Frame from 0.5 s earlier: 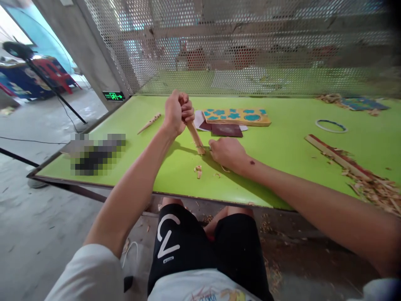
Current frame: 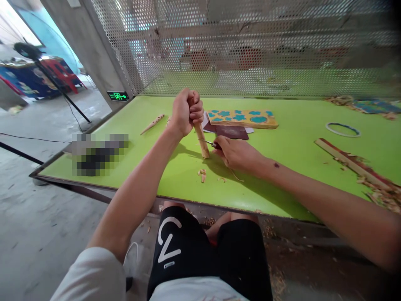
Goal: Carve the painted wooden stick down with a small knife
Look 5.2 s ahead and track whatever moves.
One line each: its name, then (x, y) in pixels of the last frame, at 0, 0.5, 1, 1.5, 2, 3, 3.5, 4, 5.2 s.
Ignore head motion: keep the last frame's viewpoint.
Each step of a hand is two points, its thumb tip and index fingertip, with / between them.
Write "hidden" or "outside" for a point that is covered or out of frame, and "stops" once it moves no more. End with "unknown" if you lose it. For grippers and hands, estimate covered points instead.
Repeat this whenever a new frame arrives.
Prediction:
small carving knife: (214, 145) (210, 144) (209, 146) (213, 150) (213, 159) (209, 151) (225, 161) (212, 157) (215, 158)
right hand: (213, 149)/(216, 147) (211, 147)/(216, 149) (210, 149)/(216, 152) (211, 153)/(218, 158) (215, 161)/(223, 166) (210, 154)/(216, 156) (225, 162)/(234, 167) (214, 159)/(221, 162) (216, 159)/(224, 164)

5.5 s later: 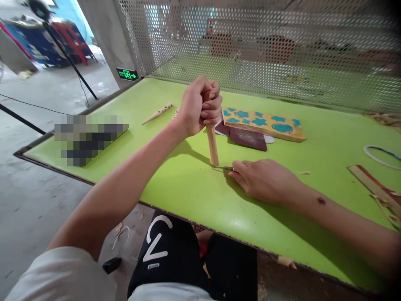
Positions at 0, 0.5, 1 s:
small carving knife: (228, 169) (252, 152) (251, 156)
left hand: (216, 79)/(205, 95) (214, 74)/(219, 91) (224, 82)/(219, 102)
right hand: (232, 173)/(242, 178) (247, 158)/(251, 162) (247, 158)/(250, 165)

